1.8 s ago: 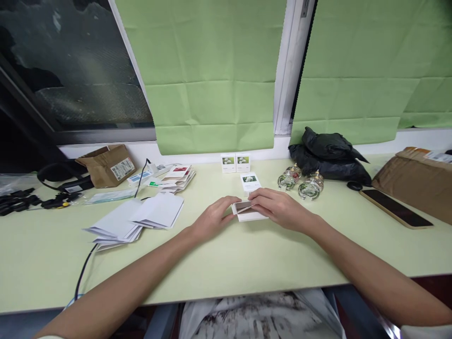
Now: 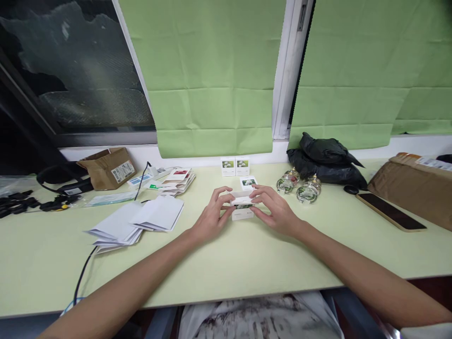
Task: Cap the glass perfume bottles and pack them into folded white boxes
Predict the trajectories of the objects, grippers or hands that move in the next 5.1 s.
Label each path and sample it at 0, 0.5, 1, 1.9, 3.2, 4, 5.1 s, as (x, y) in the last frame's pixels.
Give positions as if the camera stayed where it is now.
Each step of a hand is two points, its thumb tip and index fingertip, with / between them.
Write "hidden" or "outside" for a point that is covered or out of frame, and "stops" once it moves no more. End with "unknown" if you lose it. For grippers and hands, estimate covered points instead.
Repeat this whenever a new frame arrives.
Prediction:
white perfume box with flower picture: (242, 206) (243, 205) (243, 204) (215, 185) (219, 186) stops
folded white paper insert: (164, 212) (164, 212) (164, 212) (164, 212) (164, 212) (167, 213) (238, 223)
left hand: (233, 208)/(236, 201) (238, 213)/(231, 191) (239, 214)/(235, 202) (211, 194)/(209, 186) (213, 194)/(212, 189) (179, 204)/(162, 199) (242, 216)/(233, 202)
right hand: (255, 209)/(252, 206) (255, 205)/(254, 186) (252, 209)/(253, 187) (251, 212)/(248, 196) (250, 214)/(245, 200) (251, 214)/(246, 200) (248, 215)/(249, 214)

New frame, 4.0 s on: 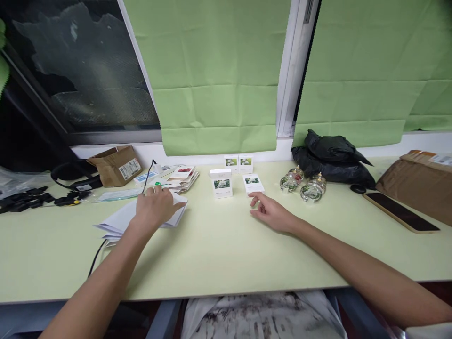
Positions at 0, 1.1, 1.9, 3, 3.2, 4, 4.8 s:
folded white paper insert: (172, 209) (241, 221) (243, 216) (244, 212) (244, 213) (242, 206) (242, 201)
left hand: (183, 201)/(166, 196) (244, 214)/(236, 199) (238, 226)/(243, 203) (239, 217)/(245, 206) (240, 218)/(245, 213) (242, 215)/(232, 191) (246, 212)/(242, 196)
right hand: (254, 212)/(249, 198) (251, 213)/(252, 211) (257, 212)/(257, 212) (255, 219)/(254, 214) (256, 219)/(256, 214) (254, 206)/(258, 198) (254, 206)/(251, 199)

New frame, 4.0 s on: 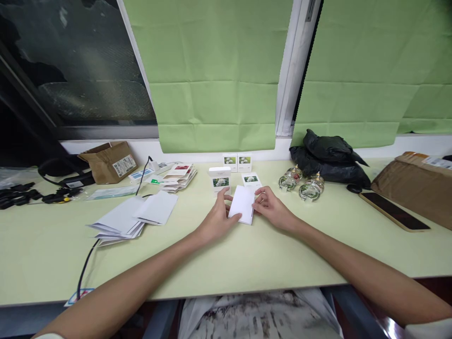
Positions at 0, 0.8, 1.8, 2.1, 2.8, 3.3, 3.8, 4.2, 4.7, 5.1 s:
white perfume box with flower picture: (251, 181) (251, 181) (251, 181) (251, 181) (249, 189) (249, 201) (246, 197) (250, 199) (258, 204) (258, 202)
folded white paper insert: (242, 204) (242, 200) (246, 199) (258, 185) (264, 184) (262, 187) (264, 182) (276, 173) (270, 175) (271, 175)
left hand: (241, 214)/(230, 190) (245, 211)/(241, 195) (249, 210)/(244, 192) (242, 205)/(246, 193) (241, 202)/(240, 188) (241, 200)/(239, 201) (242, 204)/(233, 182) (238, 207)/(242, 191) (234, 210)/(253, 208) (237, 209)/(244, 198)
right hand: (253, 205)/(256, 196) (253, 204)/(250, 198) (252, 206)/(253, 201) (261, 190)/(265, 190) (265, 185)/(271, 189) (264, 188)/(266, 189) (266, 185)/(265, 182) (279, 176)/(280, 173) (274, 178)/(271, 173) (274, 180)/(273, 173)

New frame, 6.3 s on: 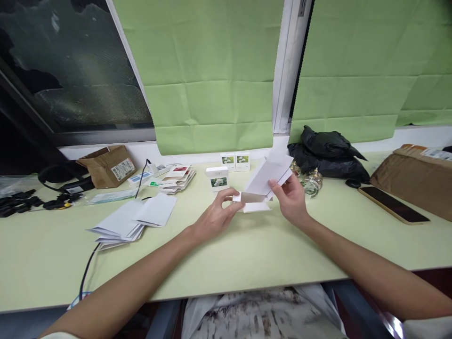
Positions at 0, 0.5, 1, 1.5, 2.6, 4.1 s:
white perfume box with flower picture: (253, 203) (251, 213) (251, 210) (251, 208) stops
folded white paper insert: (268, 176) (263, 190) (258, 195) (254, 199) (250, 201) (245, 202)
right hand: (272, 182)/(274, 174) (266, 197)/(272, 188) (262, 199)/(264, 194) (258, 201)/(256, 196) (262, 202)/(260, 204) (256, 206)/(253, 208)

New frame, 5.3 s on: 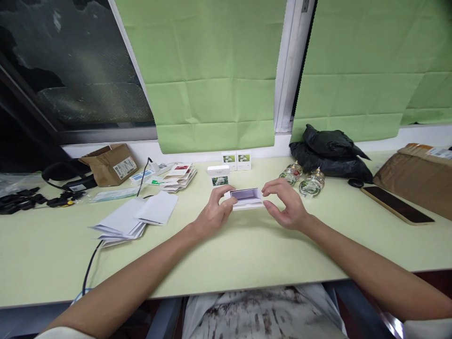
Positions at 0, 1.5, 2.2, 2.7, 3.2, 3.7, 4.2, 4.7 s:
white perfume box with flower picture: (246, 199) (247, 201) (246, 200) (245, 199) (245, 200) (245, 201) (257, 183) (257, 179)
left hand: (229, 205)/(239, 202) (237, 207)/(241, 193) (241, 208)/(237, 196) (240, 208)/(235, 187) (239, 204)/(231, 184) (242, 207)/(237, 203) (237, 202)/(235, 192) (236, 204)/(236, 204)
right hand: (267, 202)/(264, 197) (261, 200)/(259, 189) (257, 200)/(255, 191) (258, 197)/(253, 192) (257, 198)/(256, 182) (251, 206)/(249, 196) (261, 189)/(260, 182) (262, 186)/(261, 176)

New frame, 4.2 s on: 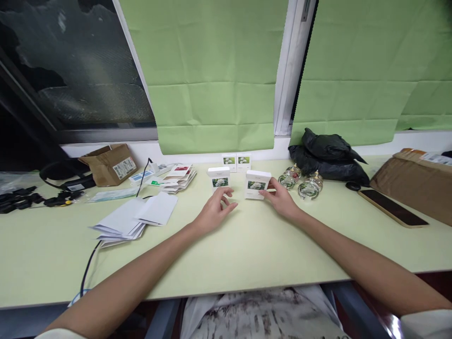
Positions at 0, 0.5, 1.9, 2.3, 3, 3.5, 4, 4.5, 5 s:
round glass perfume bottle: (287, 181) (287, 181) (285, 180) (285, 181) (288, 170) (245, 204) (243, 208) stops
left hand: (237, 204)/(234, 194) (236, 205)/(235, 206) (237, 208)/(237, 209) (237, 209)/(237, 210) (233, 202)/(234, 204) (245, 217)/(241, 201) (244, 214)/(241, 210) (243, 215)/(239, 210) (241, 212)/(237, 207)
right hand: (260, 191)/(260, 184) (261, 188)/(261, 178) (287, 181)/(288, 172) (286, 181)/(286, 175) (290, 170)/(291, 160) (251, 204)/(243, 192) (248, 208)/(241, 197) (253, 203)/(247, 195) (276, 187)/(276, 182)

